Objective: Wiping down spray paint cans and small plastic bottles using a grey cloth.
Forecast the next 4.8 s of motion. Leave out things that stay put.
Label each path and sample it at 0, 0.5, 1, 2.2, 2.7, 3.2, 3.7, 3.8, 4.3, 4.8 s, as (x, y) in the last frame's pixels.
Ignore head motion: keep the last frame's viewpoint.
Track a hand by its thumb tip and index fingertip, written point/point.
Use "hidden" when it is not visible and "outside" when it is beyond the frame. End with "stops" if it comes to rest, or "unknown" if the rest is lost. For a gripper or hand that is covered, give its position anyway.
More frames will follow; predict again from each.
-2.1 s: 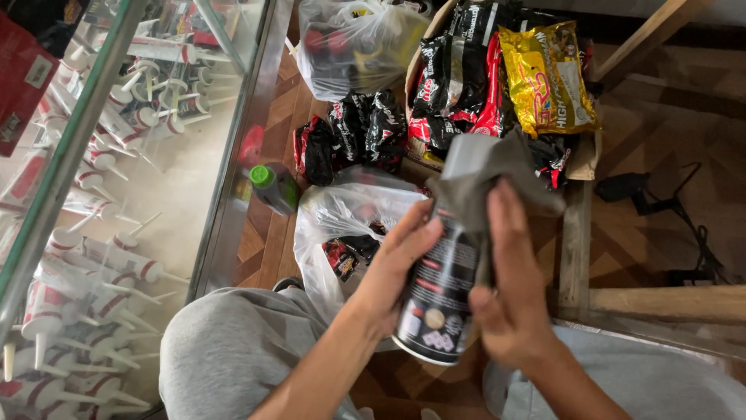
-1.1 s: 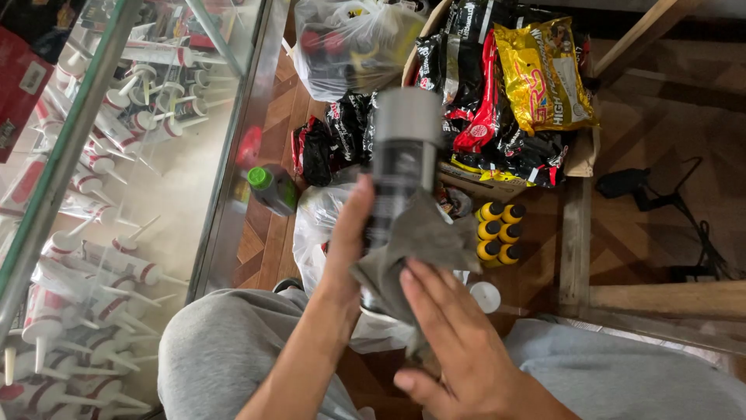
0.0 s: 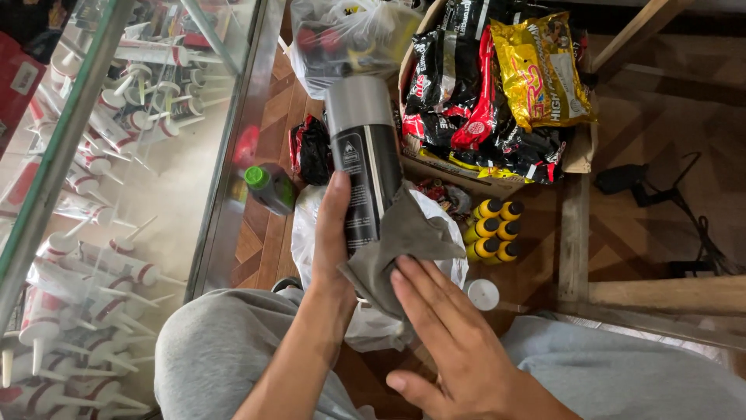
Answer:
black spray paint can with grey cap: (369, 181) (462, 266) (406, 213) (421, 225) (387, 195) (459, 259) (356, 180) (359, 181) (459, 268) (396, 203)
grey cloth: (399, 251) (514, 169) (432, 228) (449, 211) (407, 242) (509, 166) (399, 254) (397, 257) (511, 175) (424, 245)
left hand: (337, 176)/(373, 169) (443, 247)/(457, 213) (381, 200)/(409, 194) (404, 211)/(429, 202) (360, 183)/(375, 173) (433, 232)/(468, 236) (325, 171)/(369, 165) (329, 173)/(371, 164) (436, 237)/(468, 224) (387, 196)/(395, 178)
right hand: (390, 374)/(402, 275) (481, 253)/(524, 167) (419, 332)/(456, 231) (435, 313)/(467, 213) (404, 357)/(426, 251) (502, 262)/(532, 160) (398, 391)/(412, 271) (396, 392)/(407, 274) (477, 274)/(526, 169) (405, 357)/(444, 251)

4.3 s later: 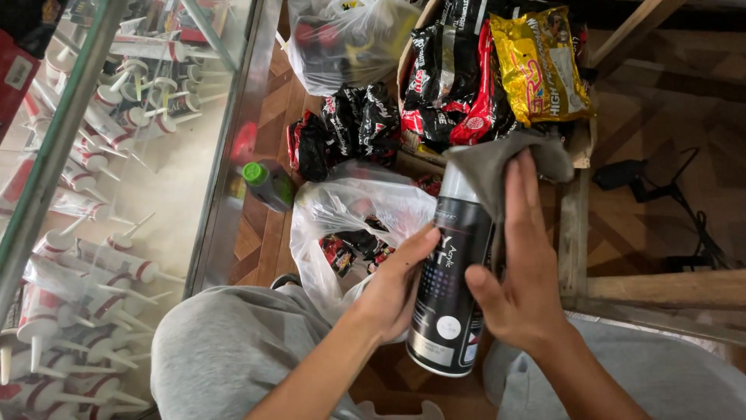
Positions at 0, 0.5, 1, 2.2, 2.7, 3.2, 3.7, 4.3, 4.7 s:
black spray paint can with grey cap: (457, 264) (393, 199) (420, 222) (381, 202) (457, 273) (460, 277) (436, 224) (401, 219) (366, 196)
grey cloth: (508, 169) (421, 241) (437, 222) (416, 252) (520, 186) (485, 221) (485, 223) (427, 314) (434, 308)
left hand: (433, 232)/(466, 220) (384, 192)/(392, 174) (395, 216)/(395, 188) (347, 183)/(398, 190) (481, 274)/(449, 206) (487, 315)/(474, 226) (460, 243)/(420, 182) (442, 243)/(364, 178) (376, 205)/(328, 164)
right hand: (474, 269)/(523, 163) (402, 352)/(442, 246) (409, 342)/(442, 244) (397, 375)/(419, 271) (483, 267)/(536, 182) (520, 228)/(502, 195) (505, 236)/(497, 215) (446, 269)/(419, 263) (439, 268)/(421, 255)

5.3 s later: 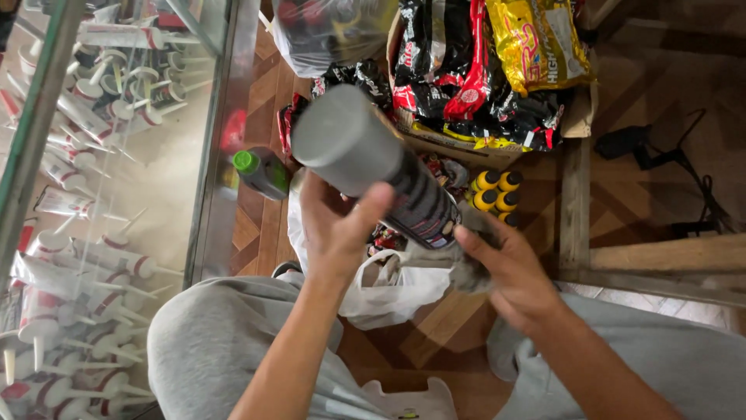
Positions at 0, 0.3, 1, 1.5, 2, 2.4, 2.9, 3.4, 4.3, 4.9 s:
black spray paint can with grey cap: (382, 173) (454, 206) (484, 335) (463, 306) (463, 290) stops
grey cloth: (472, 247) (574, 206) (626, 192) (625, 198) (620, 199) (617, 200) (554, 203) (510, 190) (564, 189) (556, 200)
left hand: (381, 187)/(353, 140) (471, 253)/(438, 175) (461, 351)/(490, 315) (446, 315)/(457, 288) (452, 302)/(454, 272) (446, 308)/(443, 273) (481, 187)/(506, 190) (452, 165)/(466, 161) (491, 203)/(471, 158) (516, 251)/(522, 239)
right hand: (465, 231)/(456, 217) (595, 190)/(582, 178) (672, 183)/(662, 146) (680, 189)/(667, 149) (676, 194)/(661, 153) (672, 192)/(651, 156) (627, 183)/(568, 173) (554, 204)/(532, 198) (595, 194)/(579, 167) (613, 182)/(578, 141)

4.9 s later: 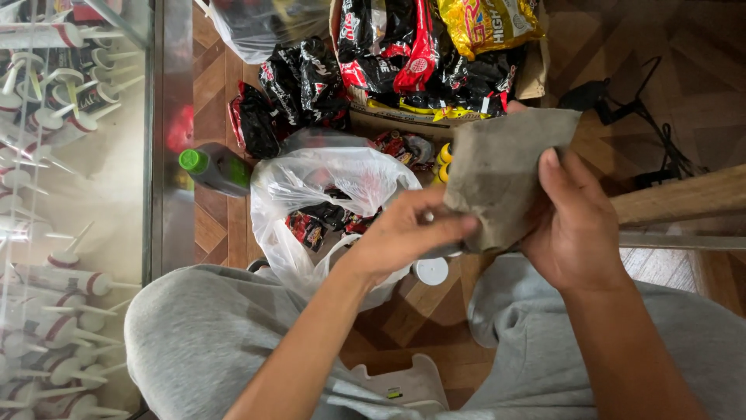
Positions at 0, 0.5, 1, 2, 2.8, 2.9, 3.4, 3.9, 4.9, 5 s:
grey cloth: (504, 175) (490, 181) (403, 170) (403, 199) (417, 185) (422, 187) (445, 201) (444, 215) (432, 181) (432, 190)
left hand: (470, 231)/(477, 218) (443, 176)/(437, 192) (403, 150)/(387, 151) (384, 139)/(371, 146) (403, 160)/(378, 148) (405, 161)/(376, 147) (434, 191)/(428, 170) (424, 181)/(411, 161) (412, 182)/(398, 180) (414, 184)/(400, 184)
right hand: (552, 151)/(518, 113) (570, 135)/(528, 109) (463, 200)/(464, 180) (453, 218)/(446, 190) (464, 198)/(460, 175) (466, 197)/(462, 175) (468, 205)/(470, 159) (472, 196)/(471, 158) (472, 201)/(479, 169) (452, 221)/(464, 178)

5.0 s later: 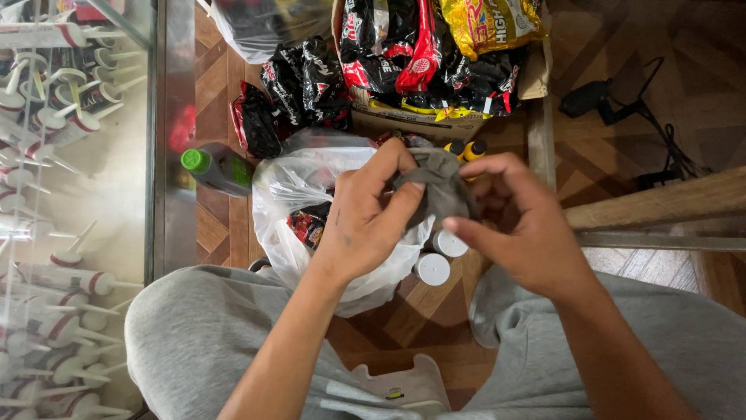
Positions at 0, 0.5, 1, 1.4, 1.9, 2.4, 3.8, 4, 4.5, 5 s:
grey cloth: (434, 190) (423, 196) (422, 192) (433, 204) (438, 197) (445, 209) (430, 250) (492, 170) (633, 106) (664, 108)
left hand: (416, 184)/(402, 184) (385, 179)/(373, 182) (394, 175)/(384, 180) (421, 194)/(420, 191) (424, 206)/(411, 197) (426, 225)/(406, 207) (439, 207)/(443, 157) (376, 144)/(367, 123) (458, 206)/(455, 196) (452, 200)/(451, 187)
right hand: (454, 221)/(465, 178) (484, 186)/(478, 172) (470, 198)/(481, 184) (472, 197)/(469, 186) (452, 222)/(454, 183) (454, 227)/(453, 203) (439, 250)/(436, 254) (529, 161)/(518, 168) (681, 114)/(638, 92) (706, 116)/(670, 87)

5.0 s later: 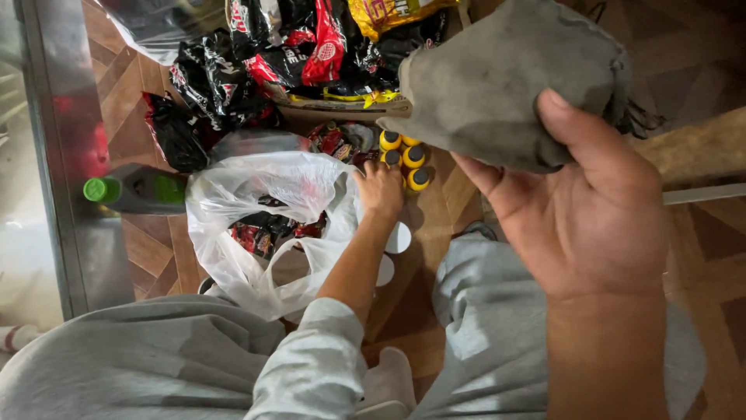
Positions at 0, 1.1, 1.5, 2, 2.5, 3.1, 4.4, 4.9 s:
grey cloth: (513, 91) (250, 184) (254, 218) (224, 215) (245, 198) (220, 230) (231, 200) (217, 203)
small yellow bottle with black cap: (390, 180) (229, 230) (228, 236) (197, 245) (222, 264) (193, 234) (239, 293) (241, 283)
left hand: (393, 185)/(392, 171) (146, 155)/(208, 148) (142, 174)/(163, 149) (129, 176)/(141, 138) (164, 170)/(197, 133) (87, 161)/(168, 157) (187, 181)/(212, 203) (197, 174)/(217, 185)
right hand: (558, 96)/(517, 63) (226, 215)/(222, 171) (235, 293)/(250, 219) (228, 289)/(242, 206) (251, 265)/(258, 197) (218, 328)/(207, 258) (229, 283)/(234, 202) (229, 268)/(233, 201)

